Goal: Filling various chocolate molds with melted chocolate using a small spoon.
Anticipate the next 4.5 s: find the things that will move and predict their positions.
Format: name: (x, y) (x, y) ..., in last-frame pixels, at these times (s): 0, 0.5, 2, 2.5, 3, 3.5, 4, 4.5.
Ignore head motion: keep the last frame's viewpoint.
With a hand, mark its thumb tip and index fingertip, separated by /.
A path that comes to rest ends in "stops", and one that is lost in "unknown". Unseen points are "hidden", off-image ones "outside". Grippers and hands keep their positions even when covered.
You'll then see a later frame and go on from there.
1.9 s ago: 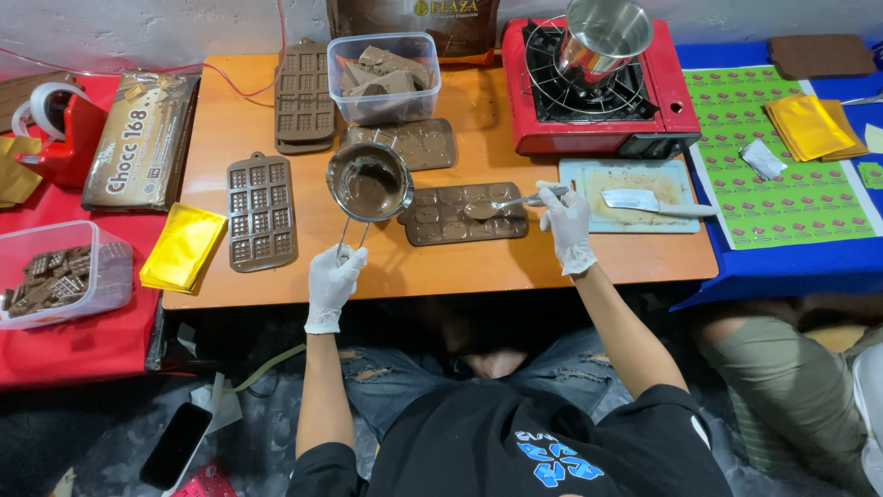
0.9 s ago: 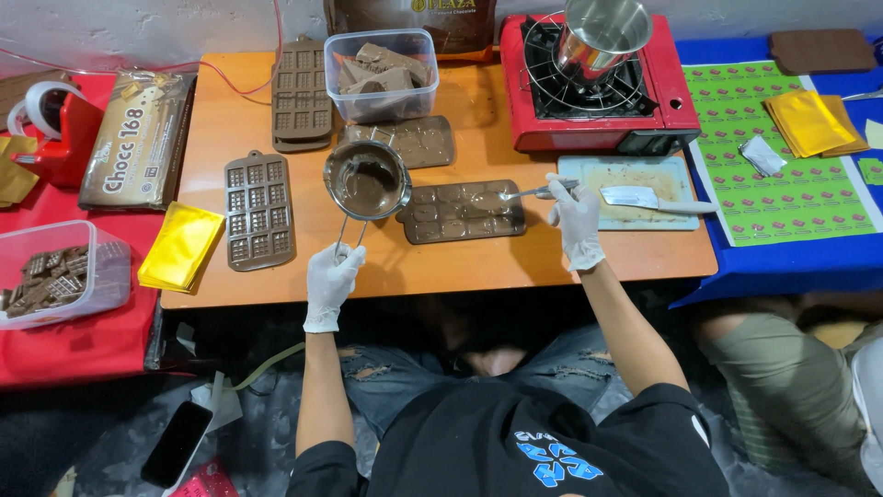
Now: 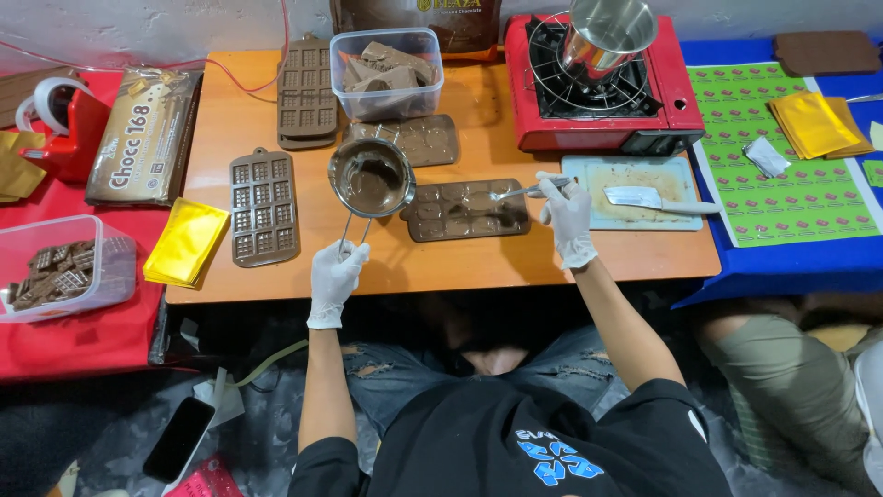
metal spoon: (517, 193) (519, 195) (529, 192) (520, 193) (523, 197) (518, 199) (491, 201) (495, 197)
right hand: (545, 181)/(540, 175) (547, 182)/(542, 178) (559, 182)/(554, 176) (550, 184)/(544, 177) (553, 185)/(547, 180) (547, 187)/(541, 183) (516, 188)/(512, 182) (522, 185)/(518, 177)

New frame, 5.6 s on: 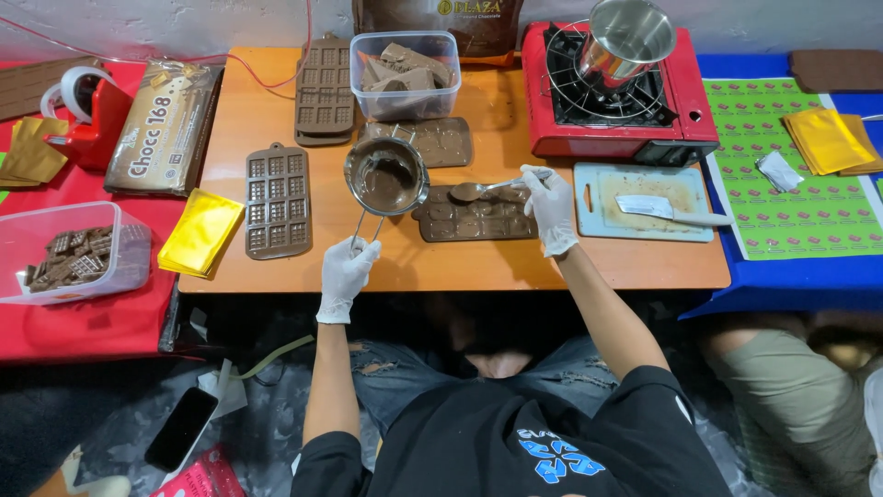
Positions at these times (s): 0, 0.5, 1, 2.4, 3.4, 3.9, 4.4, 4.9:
metal spoon: (502, 185) (507, 181) (511, 187) (484, 183) (476, 182) (481, 184) (488, 181) (475, 180)
right hand: (528, 175)/(524, 169) (533, 171)/(530, 166) (539, 175)/(535, 169) (511, 170)/(507, 165) (499, 170)/(496, 165) (507, 172)/(504, 165) (511, 170)/(507, 164) (498, 169)/(496, 163)

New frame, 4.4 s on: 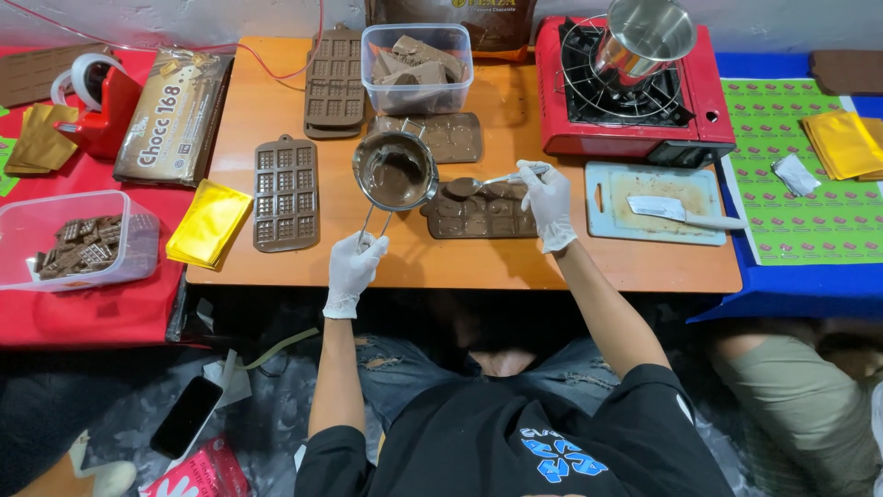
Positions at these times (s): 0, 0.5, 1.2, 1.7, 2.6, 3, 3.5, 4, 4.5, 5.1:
metal spoon: (498, 179) (486, 178) (494, 176) (496, 178) (495, 196) (484, 193) (496, 191) (491, 192) (494, 190) (489, 210)
right hand: (522, 169)/(519, 162) (509, 167)/(507, 161) (521, 164)/(518, 158) (522, 167)/(518, 163) (517, 181)/(513, 176) (506, 181)/(503, 176) (520, 179)/(515, 174) (514, 182)/(510, 175) (517, 179)/(513, 173) (515, 199)/(509, 194)

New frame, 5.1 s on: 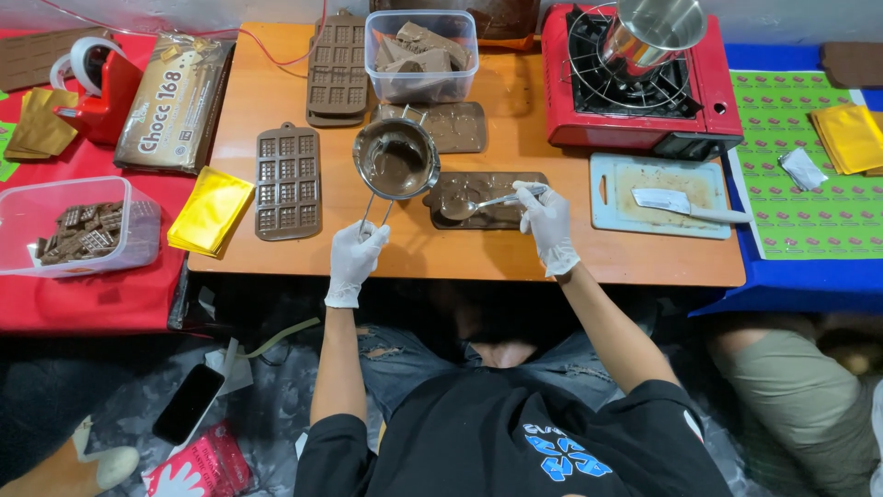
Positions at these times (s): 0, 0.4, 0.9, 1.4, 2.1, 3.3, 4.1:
metal spoon: (494, 202) (490, 210) (498, 202) (496, 208) (495, 205) (527, 195) (527, 192)
right hand: (520, 191)/(514, 185) (516, 199)/(512, 194) (527, 192)/(522, 186) (522, 196)/(517, 191) (523, 195)/(518, 188) (559, 191)/(562, 181) (559, 185)/(561, 177)

